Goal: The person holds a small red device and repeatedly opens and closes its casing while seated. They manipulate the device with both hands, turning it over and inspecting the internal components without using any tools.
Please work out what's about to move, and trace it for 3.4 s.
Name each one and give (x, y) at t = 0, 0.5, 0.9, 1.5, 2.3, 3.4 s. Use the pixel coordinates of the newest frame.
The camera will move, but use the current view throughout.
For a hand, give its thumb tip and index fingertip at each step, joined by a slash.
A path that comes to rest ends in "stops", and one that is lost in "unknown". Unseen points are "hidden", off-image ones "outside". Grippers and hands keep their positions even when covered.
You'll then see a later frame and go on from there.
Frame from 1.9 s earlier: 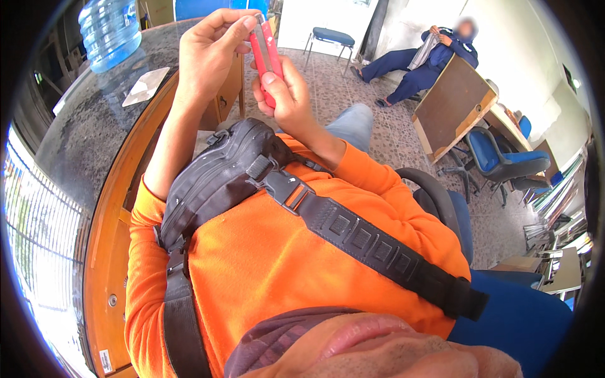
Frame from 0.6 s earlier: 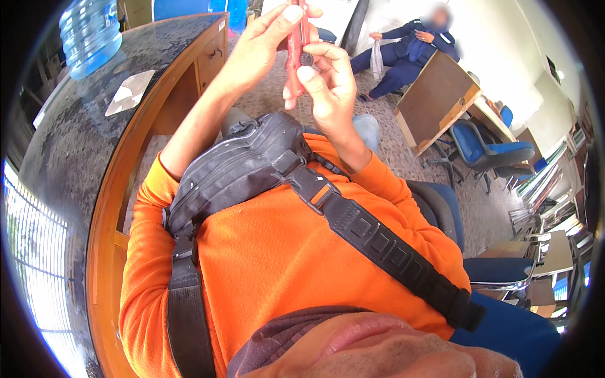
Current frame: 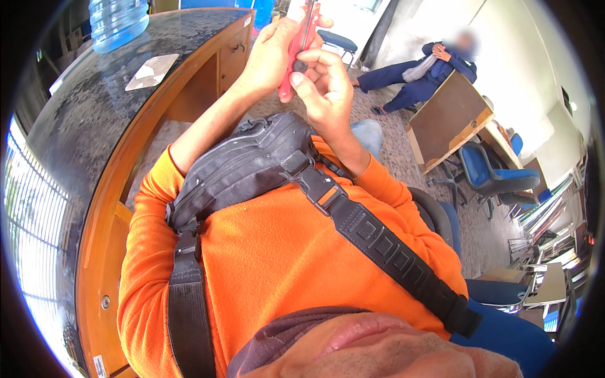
red utility knife with black knob: (301, 47) (303, 41) (303, 33) (277, 37) (326, 47) (332, 43)
left hand: (299, 15)/(326, 28) (287, 7)/(310, 13) (292, 23)/(305, 11) (271, 2)/(302, 13) (328, 19)/(351, 31) (327, 14)/(350, 26)
right hand: (292, 78)/(301, 58) (309, 67)/(313, 48) (311, 60)/(328, 43) (294, 76)/(301, 59) (320, 71)/(330, 55) (318, 73)/(330, 64)

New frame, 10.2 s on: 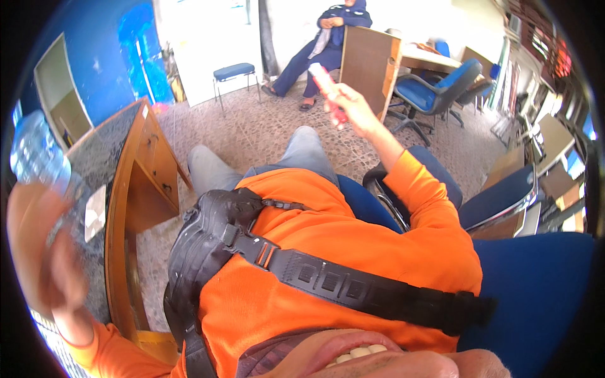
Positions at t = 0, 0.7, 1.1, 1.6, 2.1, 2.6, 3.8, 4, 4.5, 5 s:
red utility knife with black knob: (328, 93) (207, 148) (213, 149) (204, 146) (191, 138) (205, 142) (176, 140) (170, 130) (154, 131) (159, 135)
right hand: (332, 97)/(327, 94) (220, 159)/(216, 143) (224, 156)/(219, 134) (223, 156)/(215, 154) (193, 144)/(187, 140) (207, 137)/(202, 124) (200, 161)/(193, 132) (195, 154)/(191, 129) (176, 157)/(165, 141) (179, 146)/(174, 125)

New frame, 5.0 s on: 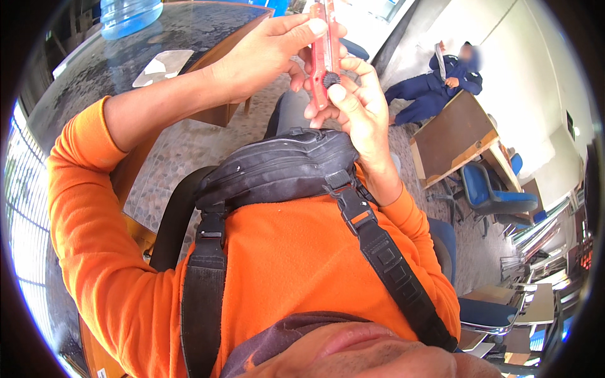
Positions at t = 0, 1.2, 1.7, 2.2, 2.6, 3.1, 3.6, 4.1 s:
red utility knife with black knob: (323, 56) (330, 52) (340, 57) (323, 58) (324, 59) (333, 59) (337, 61) (332, 65)
left hand: (324, 22)/(343, 36) (335, 35)/(348, 43) (327, 44)/(338, 54) (329, 42)/(336, 49) (328, 44)/(336, 52) (337, 53)/(346, 57) (341, 56)/(349, 62) (343, 63)/(347, 65)
right hand: (339, 83)/(337, 60) (338, 82)/(324, 83) (367, 80)/(357, 66) (339, 84)/(315, 84) (337, 90)/(317, 88) (341, 88)/(328, 91) (344, 86)/(330, 86) (339, 87)/(320, 83)

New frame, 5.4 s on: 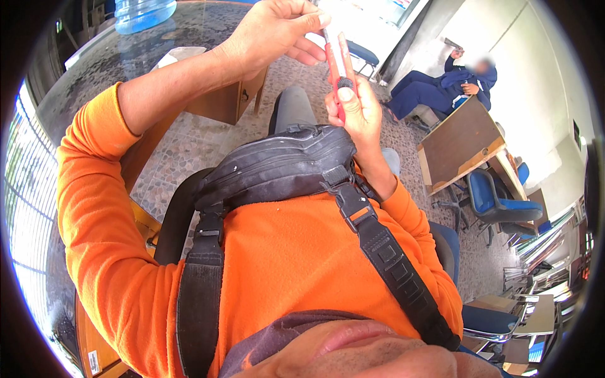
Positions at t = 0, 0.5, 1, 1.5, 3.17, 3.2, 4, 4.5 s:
red utility knife with black knob: (341, 68) (339, 81) (347, 81) (343, 83) (332, 71) (332, 70) (335, 67) (337, 71)
left hand: (324, 17)/(326, 30) (336, 34)/(335, 41) (342, 50)/(346, 42) (340, 58)/(343, 52) (335, 28)/(331, 27) (335, 28)/(331, 27) (322, 23)/(314, 16) (320, 23)/(312, 27)
right hand: (344, 85)/(334, 85) (347, 88)/(326, 89) (347, 93)/(331, 85) (342, 100)/(328, 84) (314, 101)/(324, 69) (314, 101)/(323, 69) (317, 98)/(330, 64) (329, 99)/(339, 68)

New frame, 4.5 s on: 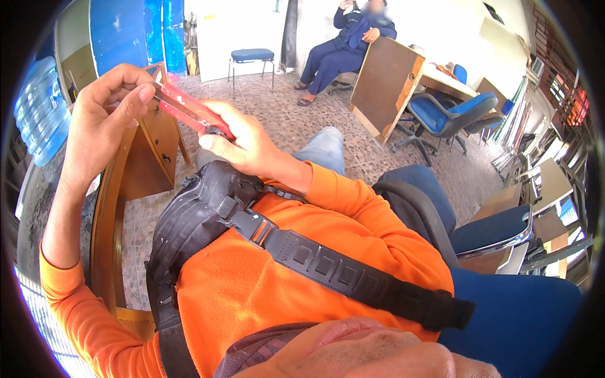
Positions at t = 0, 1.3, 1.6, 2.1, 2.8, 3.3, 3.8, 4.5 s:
red utility knife with black knob: (192, 112) (173, 117) (171, 113) (178, 108) (183, 111) (194, 116) (193, 119) (193, 123)
left hand: (149, 87)/(148, 93) (137, 69)/(141, 80) (138, 70)/(143, 81) (140, 72)/(147, 77) (151, 80)/(157, 81) (159, 89)/(166, 76) (160, 90)/(165, 89) (188, 121)/(197, 96)
right hand: (201, 141)/(198, 105) (191, 147)/(169, 118) (191, 143)/(169, 118) (195, 135)/(180, 110) (199, 133)/(185, 122) (200, 132)/(190, 136) (200, 135)/(192, 141) (206, 116)/(187, 130)

